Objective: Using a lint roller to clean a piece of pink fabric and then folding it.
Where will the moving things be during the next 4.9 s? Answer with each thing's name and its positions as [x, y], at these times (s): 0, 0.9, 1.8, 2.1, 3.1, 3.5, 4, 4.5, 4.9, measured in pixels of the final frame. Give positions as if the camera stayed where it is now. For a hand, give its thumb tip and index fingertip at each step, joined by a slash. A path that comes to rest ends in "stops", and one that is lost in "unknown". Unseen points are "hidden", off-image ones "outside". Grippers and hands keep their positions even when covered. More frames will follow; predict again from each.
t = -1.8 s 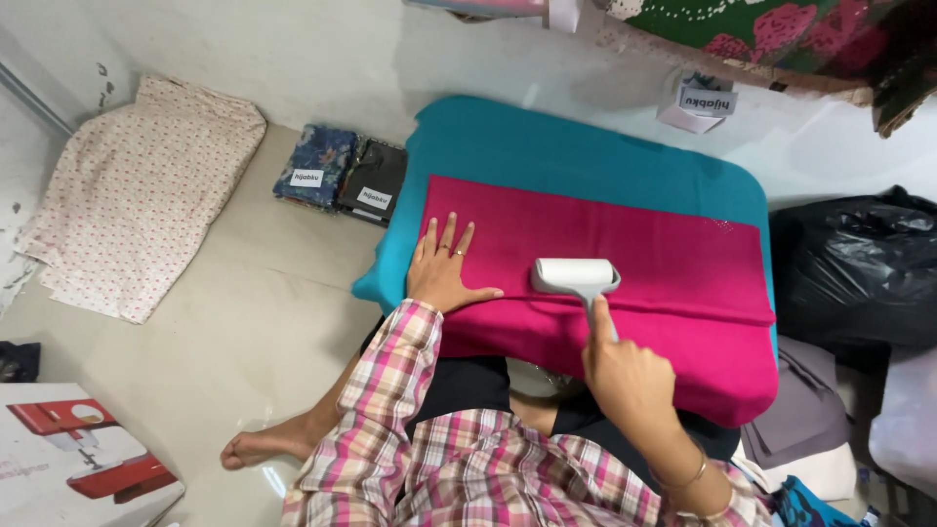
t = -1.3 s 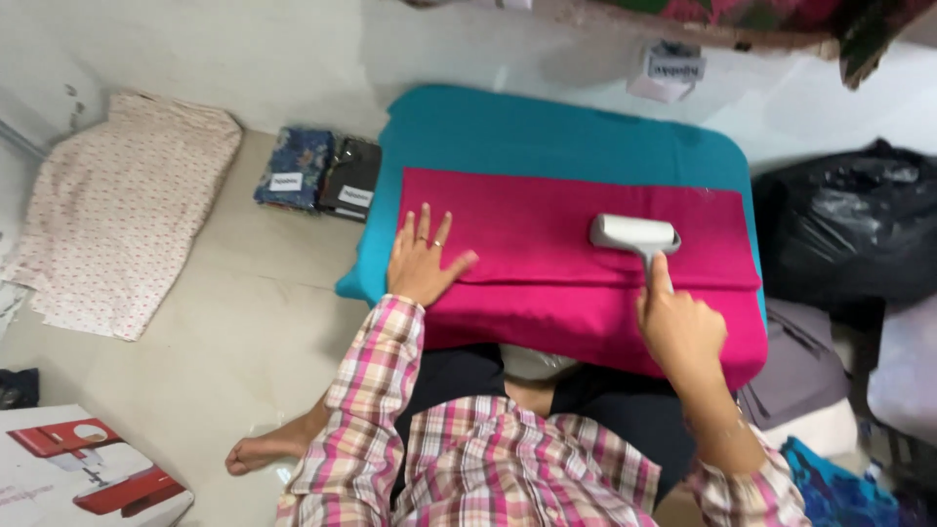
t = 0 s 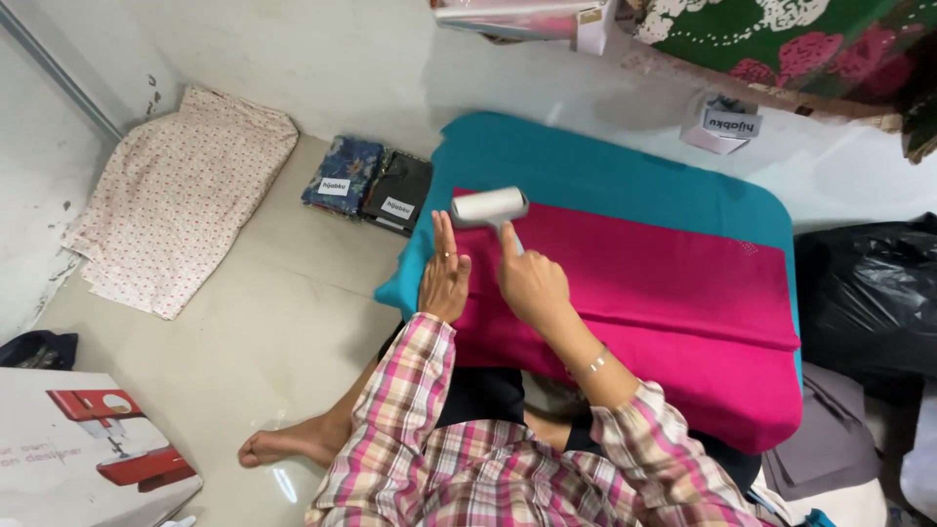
white lint roller with grey handle: [490, 211] [500, 269] [494, 217] [527, 258] [612, 282] [677, 269] [681, 279] [759, 302] [606, 291]
left hand: [465, 257]/[445, 214] [468, 266]/[447, 215] [446, 237]/[432, 204] [484, 237]/[478, 203] [541, 293]/[506, 227] [494, 244]/[479, 219] [587, 287]/[576, 243] [594, 307]/[573, 247] [478, 240]/[480, 210]
right hand: [510, 269]/[510, 229] [502, 335]/[513, 287] [500, 279]/[509, 237] [544, 317]/[546, 272] [619, 350]/[632, 309] [673, 316]/[695, 292] [686, 333]/[705, 303] [755, 361]/[790, 336] [639, 366]/[646, 313]

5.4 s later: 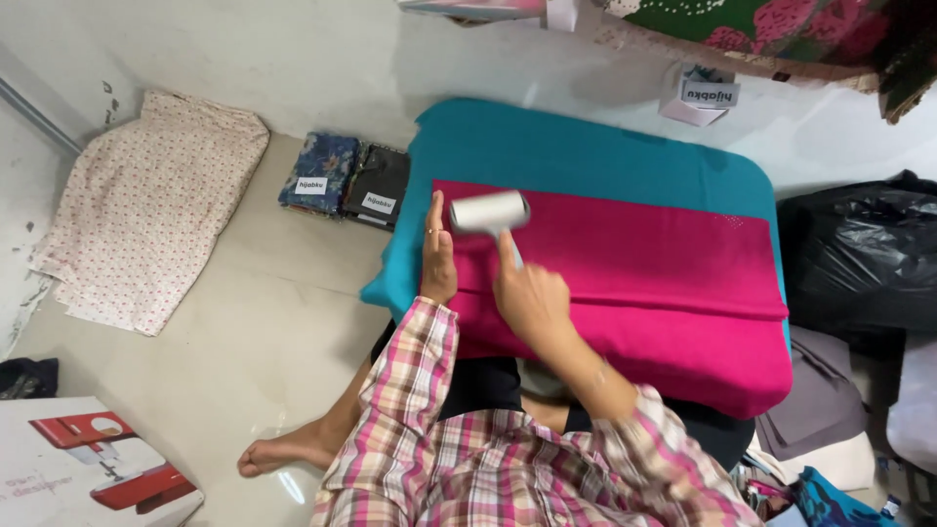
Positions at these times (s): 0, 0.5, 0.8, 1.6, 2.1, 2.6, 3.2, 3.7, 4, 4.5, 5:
white lint roller with grey handle: [490, 217] [491, 203] [498, 255] [510, 282] [499, 218] [564, 254] [625, 268] [629, 289] [627, 278] [613, 254] [535, 201]
left hand: [443, 233]/[440, 195] [445, 234]/[443, 195] [441, 235]/[440, 195] [446, 236]/[445, 197] [461, 236]/[456, 199] [507, 263]/[484, 216] [515, 272]/[478, 214] [516, 274]/[481, 217] [517, 276]/[481, 217] [515, 274]/[483, 217] [492, 242]/[477, 215]
right hand: [504, 282]/[509, 238] [498, 264]/[507, 222] [511, 325]/[520, 276] [520, 351]/[529, 303] [507, 291]/[516, 246] [581, 320]/[583, 276] [640, 324]/[654, 280] [650, 355]/[663, 306] [645, 342]/[659, 296] [622, 300]/[635, 267] [543, 261]/[555, 223]

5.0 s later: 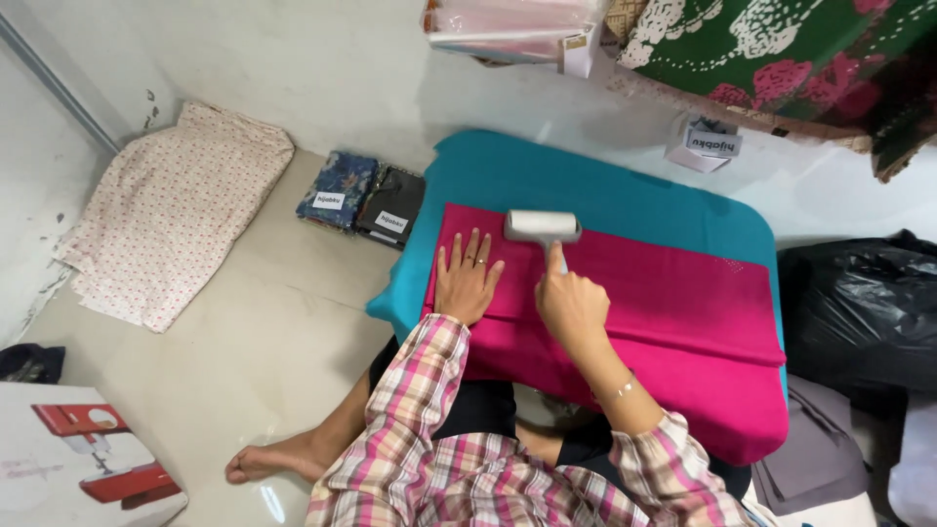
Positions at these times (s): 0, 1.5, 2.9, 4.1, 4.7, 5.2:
white lint roller with grey handle: [543, 228] [737, 329] [763, 336] [525, 287] [525, 310] [520, 247]
left hand: [499, 265]/[487, 238] [527, 300]/[489, 237] [526, 297]/[489, 236] [483, 258]/[474, 220] stops
right hand: [548, 286]/[562, 250] [745, 387]/[756, 356] [765, 400]/[784, 368] [531, 361]/[541, 315] [528, 383]/[539, 338] [519, 316]/[529, 272]

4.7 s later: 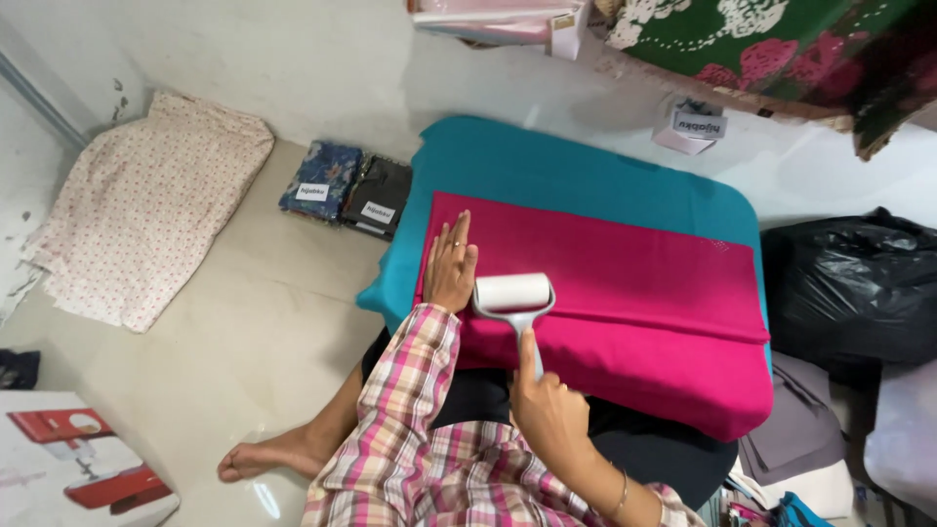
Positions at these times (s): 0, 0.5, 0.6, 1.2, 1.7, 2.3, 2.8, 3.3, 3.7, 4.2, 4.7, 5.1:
white lint roller with grey handle: [514, 297] [507, 234] [510, 272] [509, 232] [520, 263] [606, 313] [617, 260] [677, 245] [698, 302] [556, 287] [595, 267] [593, 260]
left hand: [477, 249]/[469, 215] [472, 246]/[463, 212] [469, 250]/[463, 216] [470, 249]/[466, 218] [474, 252]/[465, 227] [491, 260]/[463, 225] [494, 265]/[462, 227] [492, 267]/[459, 228] [486, 264]/[457, 229] [460, 282]/[453, 248] [525, 282]/[512, 244] [527, 283]/[510, 243]
right hand: [519, 370]/[529, 325] [509, 303]/[518, 259] [517, 344]/[527, 297] [510, 302]/[520, 258] [528, 332]/[537, 287] [620, 380]/[629, 337] [629, 316]/[640, 280] [675, 299]/[692, 270] [719, 369]/[733, 332] [587, 358]/[584, 312] [597, 326]/[607, 288] [595, 317]/[607, 283]

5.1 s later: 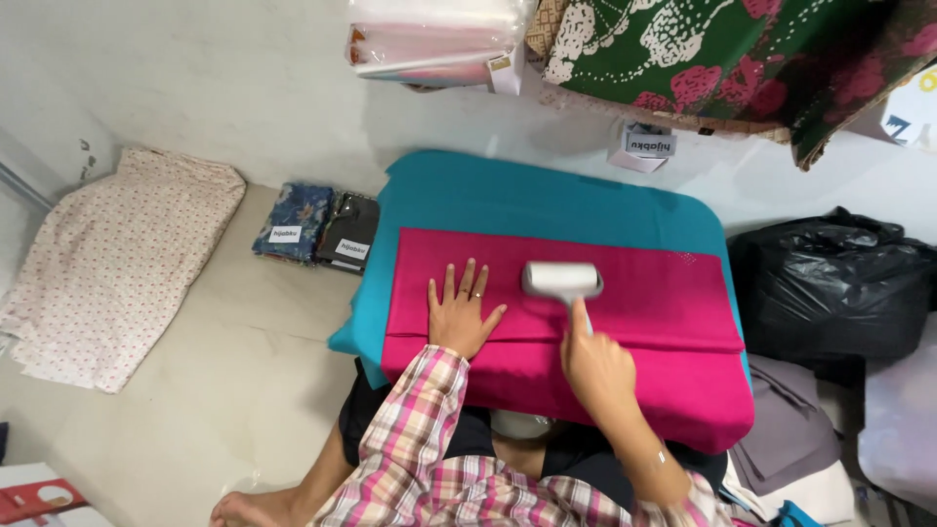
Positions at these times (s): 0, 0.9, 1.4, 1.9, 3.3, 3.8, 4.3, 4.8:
white lint roller with grey handle: [564, 283] [571, 306] [572, 260] [685, 329] [514, 328] [501, 273] [513, 309] [505, 243]
left hand: [504, 309]/[485, 270] [505, 308]/[487, 270] [508, 313]/[487, 270] [511, 317]/[488, 271] [440, 267]/[442, 245] [440, 267]/[444, 245] [431, 265]/[440, 239] [415, 269]/[422, 237]
right hand: [570, 339]/[580, 304] [575, 368]/[588, 331] [587, 307]/[596, 279] [693, 383]/[706, 354] [530, 393]/[535, 348] [511, 331]/[518, 292] [523, 378]/[532, 336] [507, 299]/[518, 265]

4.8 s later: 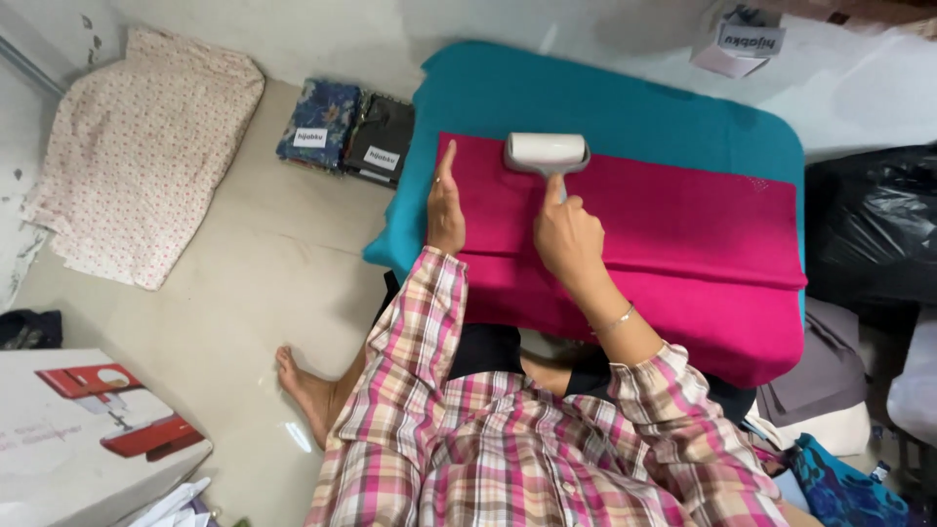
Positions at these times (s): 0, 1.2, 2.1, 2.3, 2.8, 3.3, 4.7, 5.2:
white lint roller with grey handle: [548, 154] [535, 155] [626, 176] [645, 240] [713, 181] [722, 225] outside hidden
left hand: [446, 183]/[452, 146] [485, 189]/[472, 148] [527, 239]/[491, 167] [525, 240]/[490, 166] [526, 244]/[487, 166] [525, 244]/[486, 167] [471, 203]/[450, 164] [428, 287]/[392, 268]
right hand: [548, 219]/[561, 180] [550, 211]/[552, 175] [626, 236]/[643, 199] [656, 305]/[666, 261] [706, 235]/[723, 210] [720, 282]/[734, 250] outside [804, 315]/[819, 301]

